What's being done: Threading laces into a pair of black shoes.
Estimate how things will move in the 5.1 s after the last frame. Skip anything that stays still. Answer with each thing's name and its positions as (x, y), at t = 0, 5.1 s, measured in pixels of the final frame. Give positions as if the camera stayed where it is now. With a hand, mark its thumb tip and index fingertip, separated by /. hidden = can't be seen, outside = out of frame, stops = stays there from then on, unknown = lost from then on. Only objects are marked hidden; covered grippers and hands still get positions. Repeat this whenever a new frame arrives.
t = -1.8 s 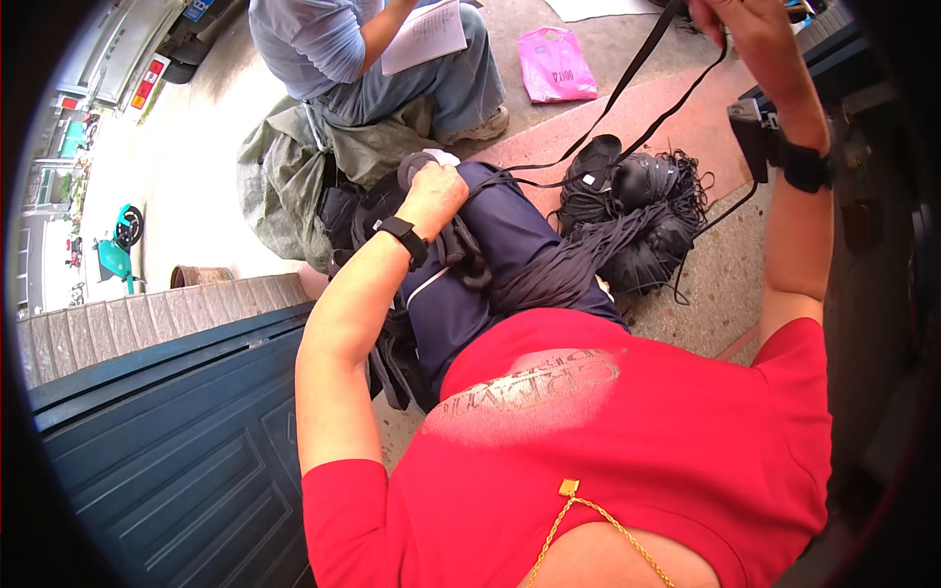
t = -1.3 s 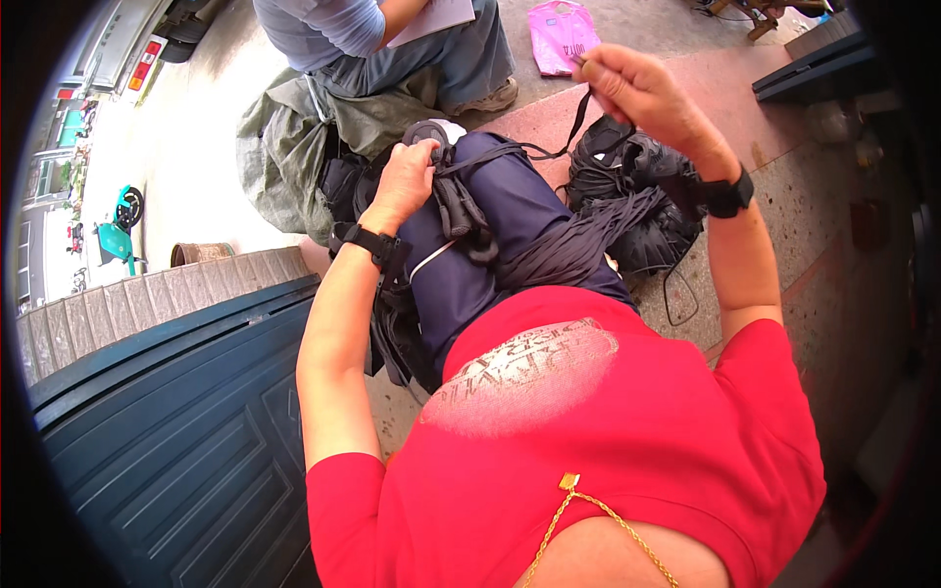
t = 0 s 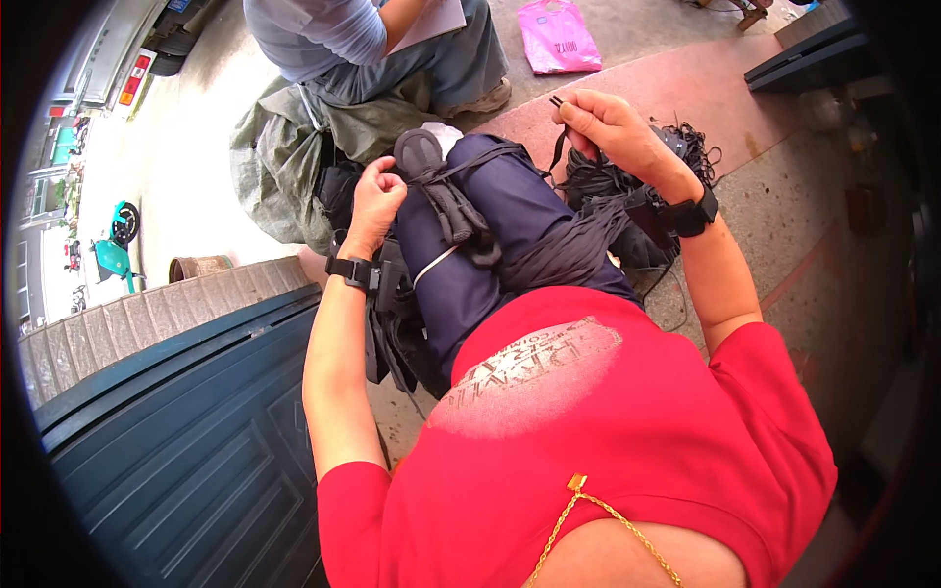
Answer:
left hand: (407, 183)/(402, 160) (442, 176)/(421, 141)

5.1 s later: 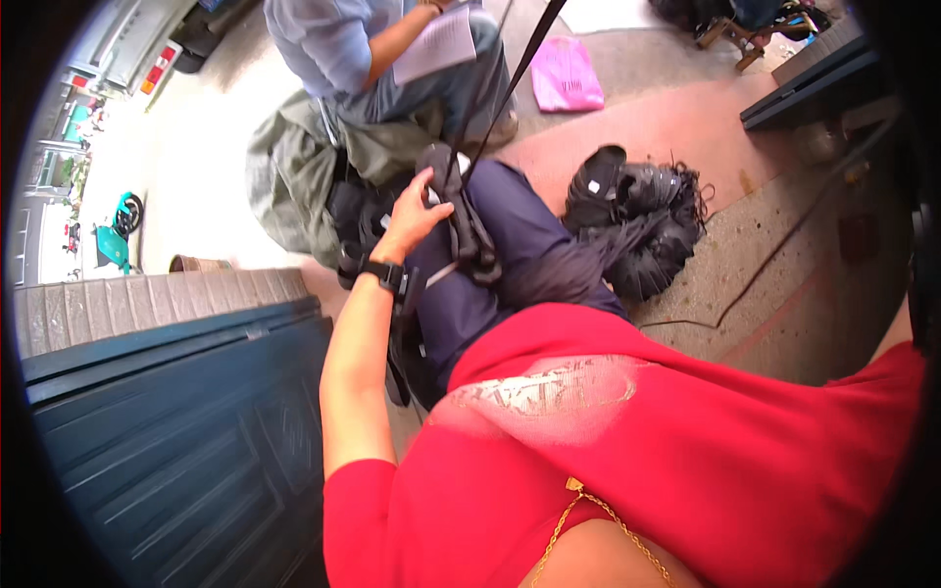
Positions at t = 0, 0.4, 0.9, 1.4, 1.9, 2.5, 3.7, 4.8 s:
black shoelace: hidden (468, 171) (443, 206) (449, 208) (446, 221) (455, 211) (452, 185) (589, 172)
left hand: (450, 207)/(432, 174) (452, 183)/(463, 184) (161, 322)/(163, 330) (434, 214)/(445, 232) (476, 235)/(470, 235) (443, 184)/(437, 193) (448, 179)/(445, 177) (476, 193)/(472, 190)

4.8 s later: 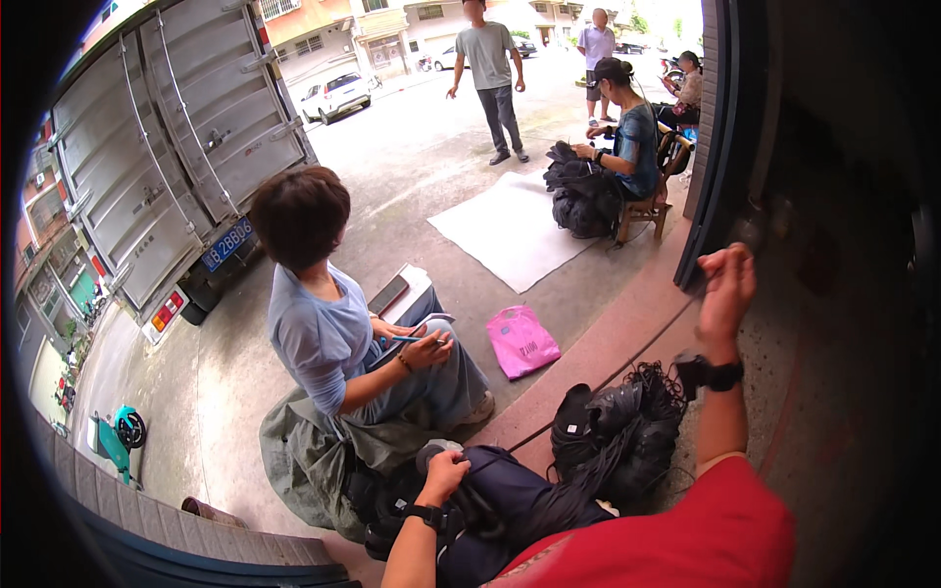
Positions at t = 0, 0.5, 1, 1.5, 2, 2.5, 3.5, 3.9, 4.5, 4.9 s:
black shoelace: (541, 432) (530, 450) (509, 452) (453, 483) (449, 483) (473, 485) (451, 484) (451, 477) (451, 487) (446, 492)
left hand: (469, 463)/(466, 461) (473, 465)/(470, 460) (437, 460)/(439, 474) (166, 538)/(161, 532) (395, 507)/(393, 504) (460, 480)/(458, 479) (441, 488)/(444, 492) (443, 476)/(440, 480) (458, 497)/(446, 491) (450, 496)/(447, 486)
right hand: (735, 251)/(728, 246) (797, 248)/(794, 243) (774, 258)/(769, 259) (487, 470)/(484, 458) (467, 482)/(468, 472) (479, 491)/(487, 482) (461, 490)/(461, 482) (462, 481)/(460, 474) (461, 489)/(463, 486) (452, 494)/(454, 491)

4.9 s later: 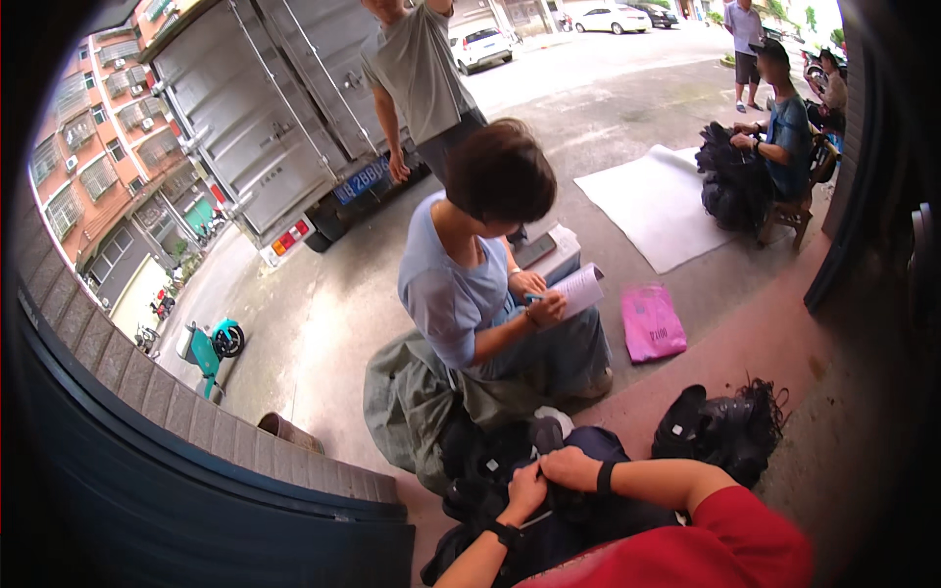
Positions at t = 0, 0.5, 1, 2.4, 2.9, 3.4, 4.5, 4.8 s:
black shoelace: (544, 466) (562, 464) (556, 463) (609, 436) (608, 437) (636, 446) (558, 459) (557, 459)
left hand: (545, 471)/(546, 460) (553, 469)/(545, 454) (544, 453)/(543, 450) (547, 450)/(546, 447) (553, 437)/(555, 436) (584, 456)/(582, 456) (554, 472)/(558, 476) (562, 468)/(566, 472)
right hand: (549, 470)/(552, 467) (580, 485)/(589, 482) (564, 483)/(571, 487) unknown

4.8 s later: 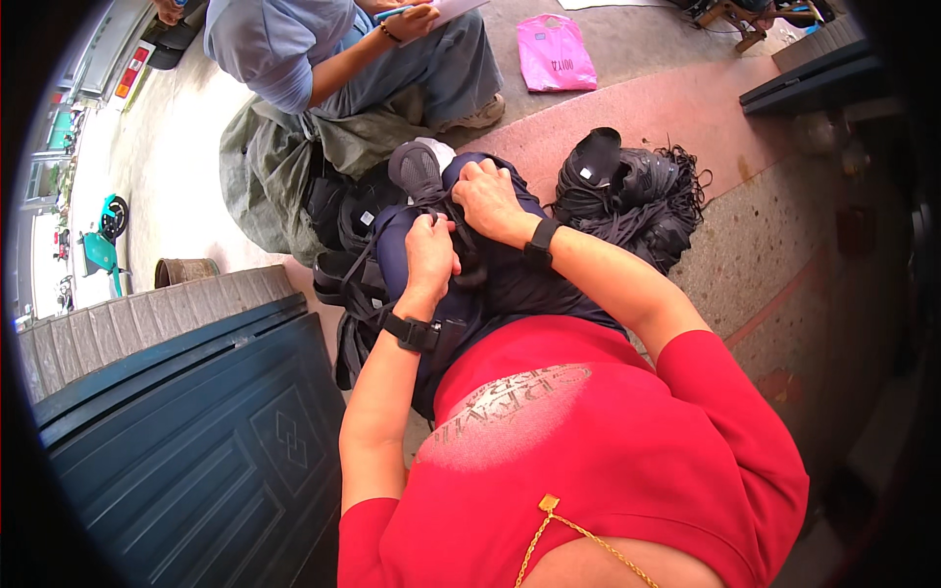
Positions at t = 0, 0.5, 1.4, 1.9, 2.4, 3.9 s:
black shoelace: (437, 203) (436, 210) (461, 202) (432, 169) (503, 162) (435, 203)
left hand: (444, 216)/(450, 221) (467, 231)/(459, 230) (470, 189)/(468, 175) (445, 169)/(442, 157) (472, 177)/(467, 167) (413, 228)/(413, 226)
right hand: (465, 203)/(459, 200) (457, 207)/(462, 204) (461, 224)/(469, 209) (459, 217)/(457, 212) (631, 88)/(620, 82) (443, 234)/(445, 230)

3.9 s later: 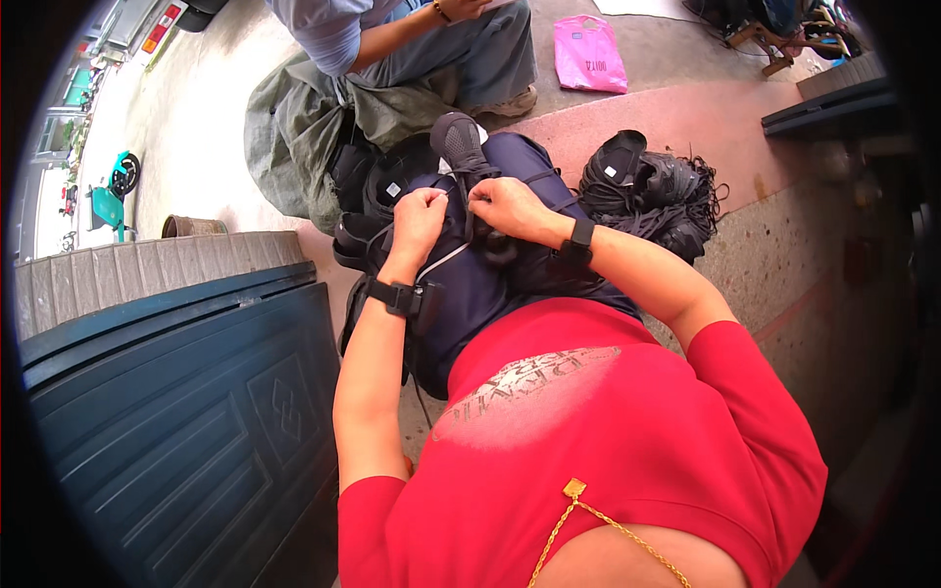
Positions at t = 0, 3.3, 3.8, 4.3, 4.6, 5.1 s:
black shoe: (473, 184) (473, 185) (486, 199) (482, 180) stops
black shoelace: (469, 175) (508, 159) (506, 155) (496, 163) (477, 174) (470, 177)
left hand: (444, 197)/(443, 196) (454, 168)/(453, 170) (499, 186)/(504, 181) (217, 151)/(220, 152) (190, 230)/(185, 242) (446, 203)/(451, 199)

